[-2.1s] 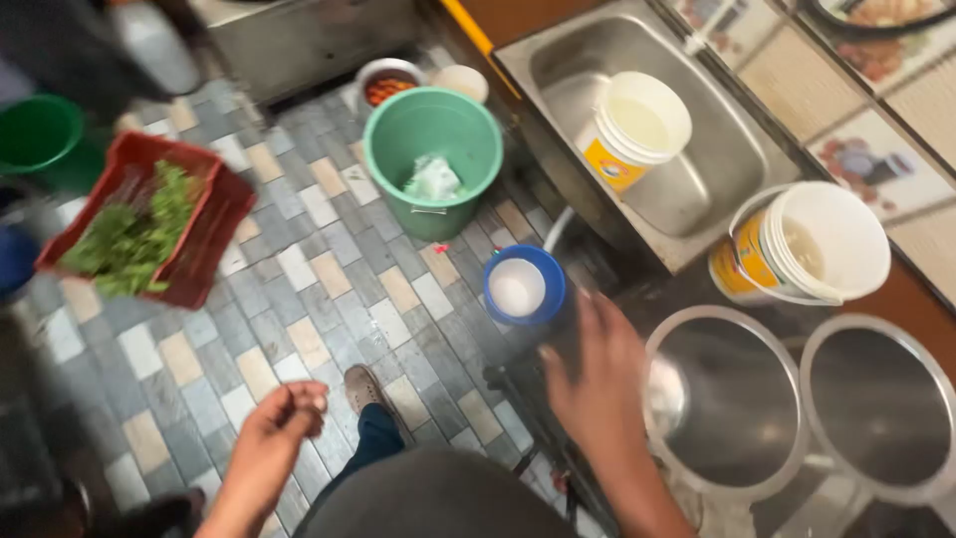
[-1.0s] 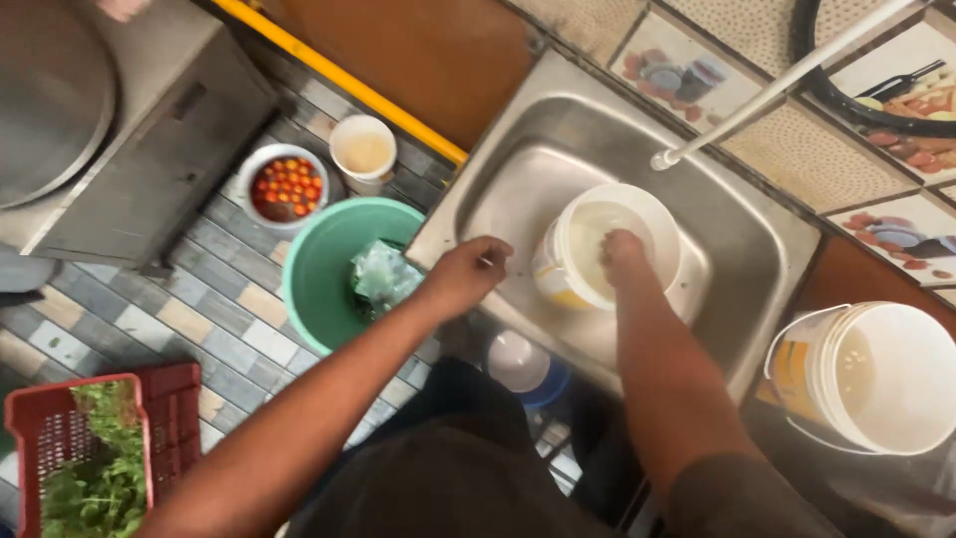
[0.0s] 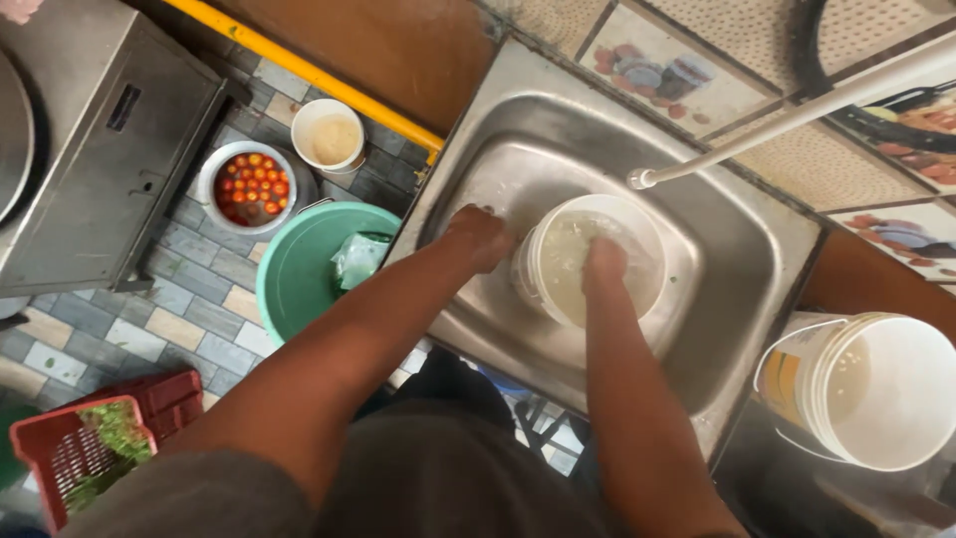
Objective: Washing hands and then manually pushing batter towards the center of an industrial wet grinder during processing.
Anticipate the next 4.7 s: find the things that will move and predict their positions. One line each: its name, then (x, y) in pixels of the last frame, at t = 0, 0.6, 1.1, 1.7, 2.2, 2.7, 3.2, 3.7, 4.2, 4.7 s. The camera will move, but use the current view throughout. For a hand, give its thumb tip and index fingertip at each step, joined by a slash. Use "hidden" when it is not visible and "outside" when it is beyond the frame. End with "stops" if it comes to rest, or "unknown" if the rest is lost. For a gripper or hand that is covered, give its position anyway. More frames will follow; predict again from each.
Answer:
left hand: (487, 253)/(491, 248) (489, 242)/(496, 235) (474, 258)/(476, 249) (484, 252)/(494, 237) (482, 264)/(484, 256) (487, 242)/(495, 234) (477, 262)/(485, 258) (485, 229)/(479, 223) (483, 251)/(500, 243) (498, 241)/(503, 233)
right hand: (600, 230)/(597, 234) (528, 100)/(507, 144) (586, 212)/(580, 217) (488, 162)/(498, 183) (574, 219)/(570, 230) (454, 229)/(460, 231) (566, 226)/(567, 234) (436, 231)/(422, 228) (560, 225)/(561, 216) (567, 169)/(566, 174)

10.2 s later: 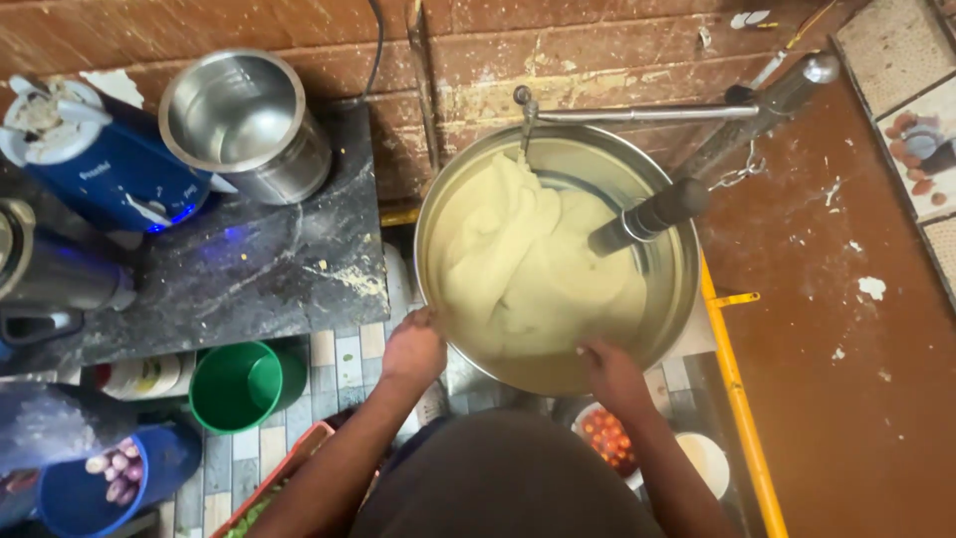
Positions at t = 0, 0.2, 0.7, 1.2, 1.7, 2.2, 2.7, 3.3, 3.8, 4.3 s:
thick pale yellow batter: (538, 262) (538, 262) (538, 262) (530, 268) (518, 257) (524, 255) (523, 261) (520, 254) (523, 261) (526, 260)
left hand: (431, 341)/(437, 322) (431, 340)/(431, 318) (428, 346)/(432, 320) (423, 349)/(431, 322) (422, 356)/(432, 322) (407, 365)/(410, 332) (404, 358)/(407, 332) (411, 351)/(419, 323) (413, 346)/(425, 318) (413, 349)/(426, 319)
right hand: (583, 353)/(579, 344) (564, 350)/(560, 339) (551, 361)/(543, 352) (543, 374)/(533, 362) (490, 355)/(478, 355) (477, 351)/(470, 352) (480, 361)/(477, 361) (490, 375)/(487, 372) (494, 383)/(492, 383) (494, 381)/(492, 379)

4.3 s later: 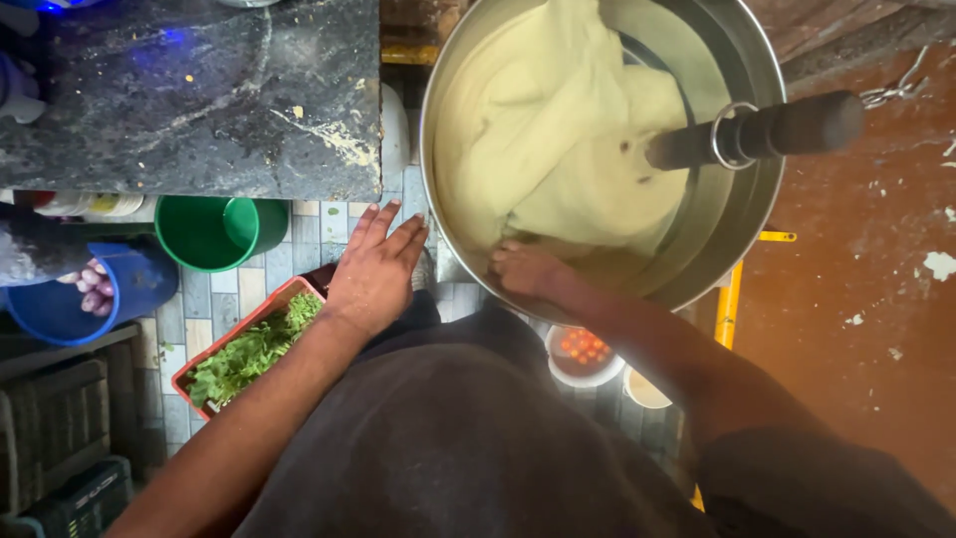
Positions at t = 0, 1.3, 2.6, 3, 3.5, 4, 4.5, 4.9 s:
thick pale yellow batter: (565, 138) (545, 147) (571, 145) (564, 148) (550, 143) (544, 145) (550, 145) (546, 138)
left hand: (405, 265)/(423, 228) (426, 260)/(438, 224) (432, 255)/(443, 218) (433, 250)/(443, 215) (426, 260)/(434, 224) (418, 269)/(430, 228) (417, 283)/(428, 231) (424, 281)/(434, 233)
right hand: (506, 282)/(504, 279) (542, 256)/(548, 254) (597, 281)/(595, 275) (589, 279)/(592, 278) (592, 270)/(588, 262) (619, 175)/(618, 141) (612, 190)/(612, 155) (603, 191)/(598, 158)

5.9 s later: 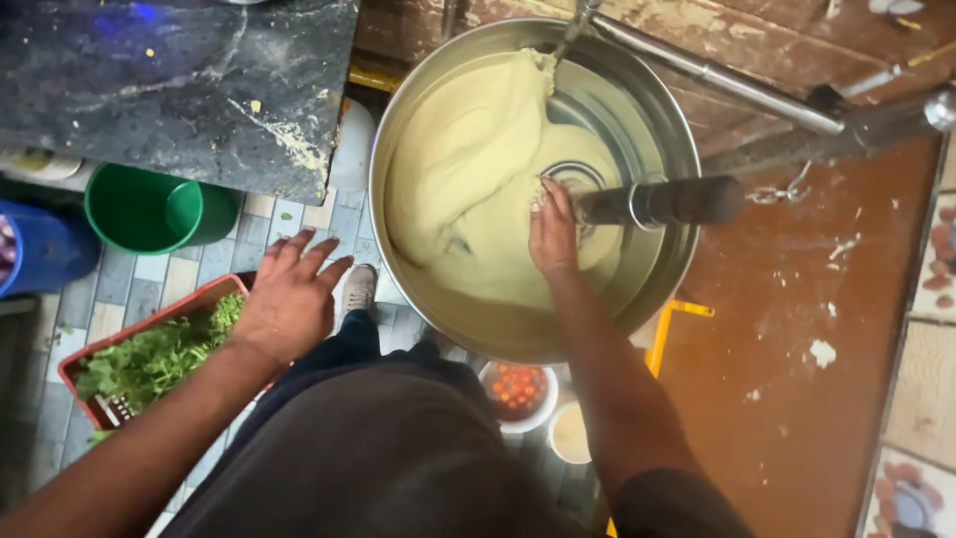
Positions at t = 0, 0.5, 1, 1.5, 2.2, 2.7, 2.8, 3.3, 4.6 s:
thick pale yellow batter: (496, 179) (485, 170) (510, 170) (484, 182) (492, 178) (491, 181) (494, 181) (485, 181) (473, 181)
left hand: (325, 295)/(347, 259) (363, 289)/(384, 249) (359, 291)/(377, 249) (358, 289)/(384, 255) (356, 288)/(379, 257) (344, 294)/(370, 262) (345, 300)/(370, 268) (346, 296)/(369, 268) (344, 290)/(367, 262)
right hand: (533, 207)/(537, 186) (489, 236)/(481, 221) (483, 259)/(484, 244) (502, 255)/(501, 246) (483, 282)/(484, 270) (520, 254)/(526, 226) (521, 248)/(532, 215) (521, 230)/(522, 206) (497, 260)/(489, 241)

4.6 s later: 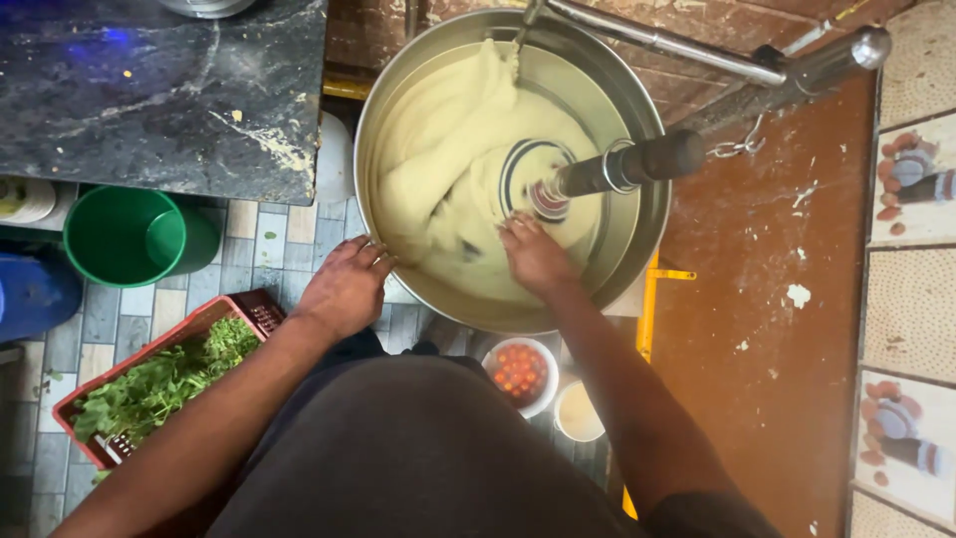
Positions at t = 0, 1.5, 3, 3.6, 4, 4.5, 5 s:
thick pale yellow batter: (481, 172) (502, 169) (540, 162) (526, 175) (516, 176) (523, 171) (536, 128)
left hand: (375, 283)/(393, 256) (375, 285)/(401, 248) (390, 276)/(414, 241) (384, 268)/(406, 235) (388, 263)/(407, 233) (405, 264)/(419, 232) (410, 268)/(427, 224)
right hand: (511, 245)/(503, 228) (507, 262)/(503, 244) (536, 271)/(534, 264) (556, 257)/(543, 231) (561, 261)/(553, 236) (575, 245)/(563, 219) (511, 257)/(511, 244)

